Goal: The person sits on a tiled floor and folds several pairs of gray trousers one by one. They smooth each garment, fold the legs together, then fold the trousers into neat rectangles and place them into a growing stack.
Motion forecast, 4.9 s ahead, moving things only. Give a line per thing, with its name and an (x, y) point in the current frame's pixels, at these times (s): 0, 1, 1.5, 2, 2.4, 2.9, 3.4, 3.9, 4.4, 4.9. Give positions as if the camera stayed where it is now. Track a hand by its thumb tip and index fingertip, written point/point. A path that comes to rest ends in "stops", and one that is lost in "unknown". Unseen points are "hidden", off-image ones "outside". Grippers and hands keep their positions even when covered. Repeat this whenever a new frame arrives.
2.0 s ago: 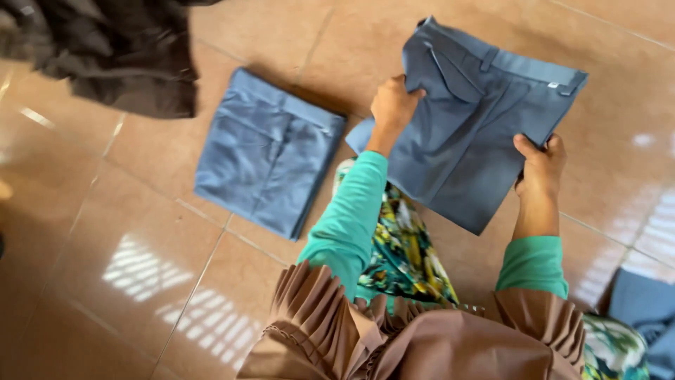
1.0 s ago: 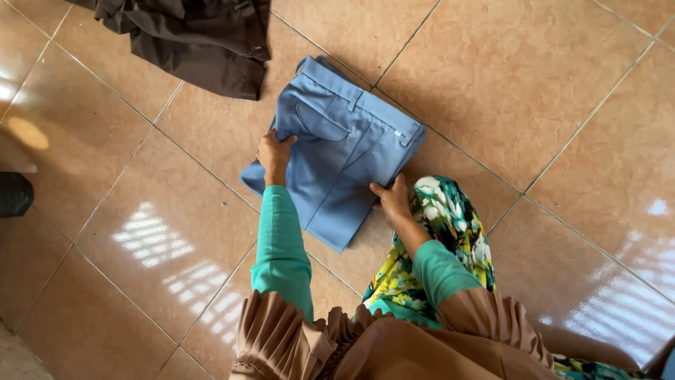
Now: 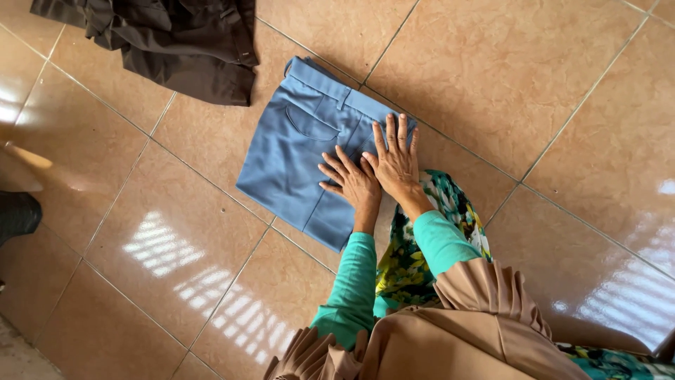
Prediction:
left hand: (363, 161)/(336, 148) (445, 141)/(427, 114) (569, 195)/(575, 161) outside outside outside outside outside outside outside/(657, 292)
right hand: (364, 154)/(375, 122) (457, 135)/(487, 111) (582, 194)/(631, 188) outside outside outside outside outside outside (654, 331)/outside

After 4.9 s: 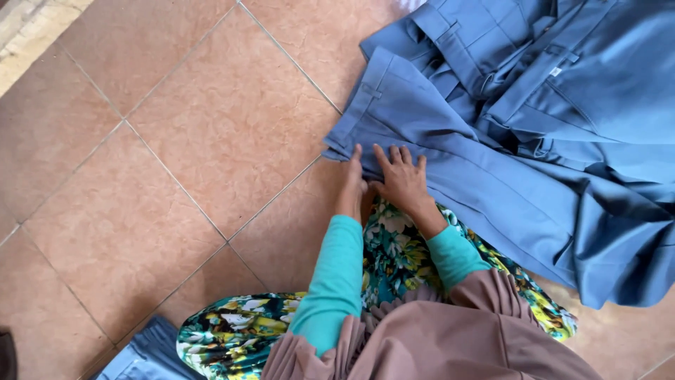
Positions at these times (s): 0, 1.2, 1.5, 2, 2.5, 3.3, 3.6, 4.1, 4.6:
blue-gray trousers: (485, 188) (273, 182) (269, 189) (270, 186) (267, 184) (279, 185) (243, 193) (238, 211) (238, 210)
left hand: (355, 128)/(363, 150) (225, 260)/(243, 263) (244, 259)/(250, 270) (253, 243)/(259, 241) (247, 244)/(255, 243) (288, 211)/(302, 215) (185, 235)/(197, 235) (219, 255)/(228, 265) (232, 261)/(220, 278)
right hand: (374, 184)/(375, 147) (282, 234)/(271, 234) (300, 243)/(293, 240) (326, 221)/(313, 216) (339, 207)/(330, 204) (338, 212)/(324, 208) (319, 203)/(308, 201) (321, 243)/(310, 222) (351, 187)/(360, 162)

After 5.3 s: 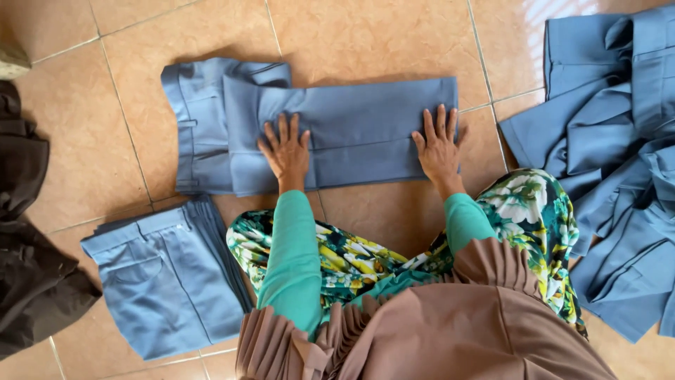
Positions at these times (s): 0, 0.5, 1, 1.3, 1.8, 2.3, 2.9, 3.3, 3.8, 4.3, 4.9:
blue-gray trousers: (313, 132) (310, 134) (310, 134) (310, 134) (311, 130) (310, 128) (312, 131) (336, 126) (346, 116) (323, 121) (318, 122)
left hand: (307, 132)/(294, 115) (346, 124)/(332, 102) (335, 107)/(323, 83) (371, 127)/(360, 104) (355, 133)/(344, 112) (362, 119)/(356, 97) (336, 141)/(319, 124) (366, 134)/(352, 127) (448, 113)/(462, 126) (328, 124)/(323, 129) (373, 129)/(373, 108)
right hand: (414, 131)/(425, 109) (371, 120)/(371, 94) (454, 115)/(463, 98) (458, 158)/(469, 150) (458, 159)/(469, 158) (391, 115)/(393, 95) (433, 129)/(457, 115) (483, 96)/(487, 72) (466, 92)/(473, 53) (378, 120)/(385, 103) (374, 116)/(373, 97)

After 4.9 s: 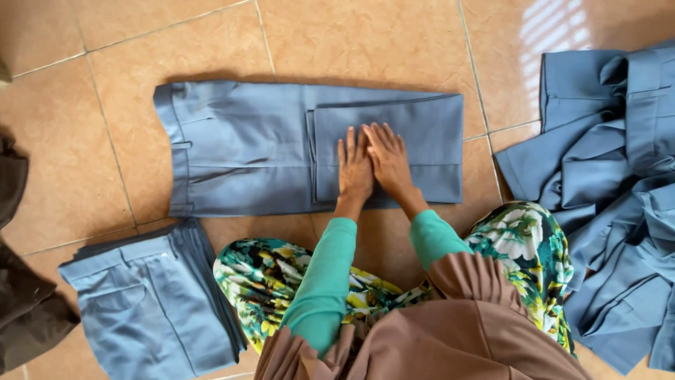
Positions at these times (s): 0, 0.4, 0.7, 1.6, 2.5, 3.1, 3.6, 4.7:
blue-gray trousers: (313, 148) (313, 148) (313, 148) (341, 154) (358, 162) (362, 169) stops
left hand: (370, 154)/(370, 133) (340, 137)/(329, 115) (364, 168)/(352, 145) (371, 207)/(356, 177) (439, 226)/(441, 221) (320, 203)/(304, 188) (355, 187)/(340, 171) (342, 190)/(326, 171)
right hand: (372, 144)/(371, 124) (440, 116)/(459, 94) (399, 155)/(409, 131) (476, 170)/(479, 143) (394, 195)/(398, 167) (404, 188)/(409, 163) (366, 196)/(365, 174) (383, 126)/(397, 100)

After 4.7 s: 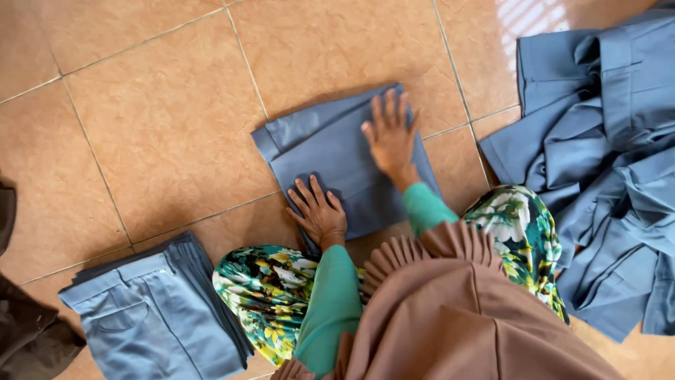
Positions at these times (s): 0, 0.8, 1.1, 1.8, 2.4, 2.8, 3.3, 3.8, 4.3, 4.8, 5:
blue-gray trousers: (346, 167) (346, 167) (356, 169) (306, 232) (344, 162) (343, 164) (343, 164) (343, 164) (343, 164) (356, 158) (356, 156)
left hand: (329, 192)/(312, 175) (321, 199)/(285, 200) (328, 202)/(306, 205) (302, 233)/(281, 232) (366, 208)/(362, 194) (373, 193)/(366, 170) (284, 163)/(277, 156) (351, 134)/(345, 112) (283, 168)/(264, 159) (319, 168)/(297, 175) (317, 167)/(301, 175)
right hand: (364, 126)/(374, 101) (405, 168)/(411, 142) (404, 217)/(410, 168) (375, 228)/(368, 204) (400, 189)/(410, 167) (377, 171)/(383, 147) (380, 165)/(385, 143) (351, 118)/(354, 96) (353, 123)/(352, 101) (398, 144)/(419, 118) (395, 141)/(408, 131)

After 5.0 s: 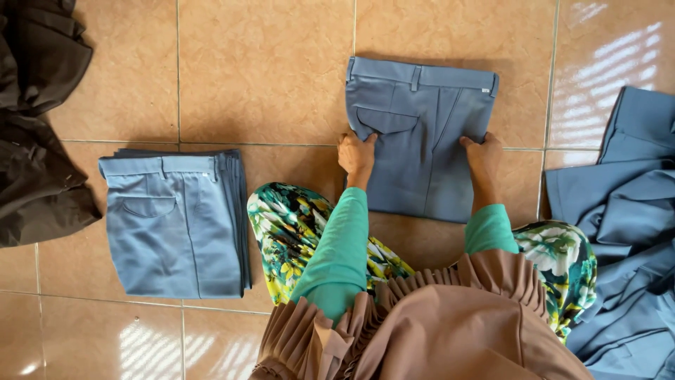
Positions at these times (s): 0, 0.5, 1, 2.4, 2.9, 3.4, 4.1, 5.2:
blue-gray trousers: (420, 137) (423, 139) (314, 110) (168, 232) (168, 232) (168, 232) (168, 232) hidden
left hand: (375, 135)/(356, 137) (375, 133)/(358, 133) (260, 111)/(252, 115) (179, 215)/(148, 217) (200, 209)/(170, 212) (246, 170)/(209, 162) (367, 154)/(346, 132) (610, 291)/(620, 282)
right hand: (461, 138)/(476, 134) (463, 138)/(478, 134) (362, 106)/(380, 101) (184, 204)/(161, 184) (196, 208)/(181, 186) (249, 168)/(239, 141) (371, 150)/(385, 128) (615, 295)/(643, 302)

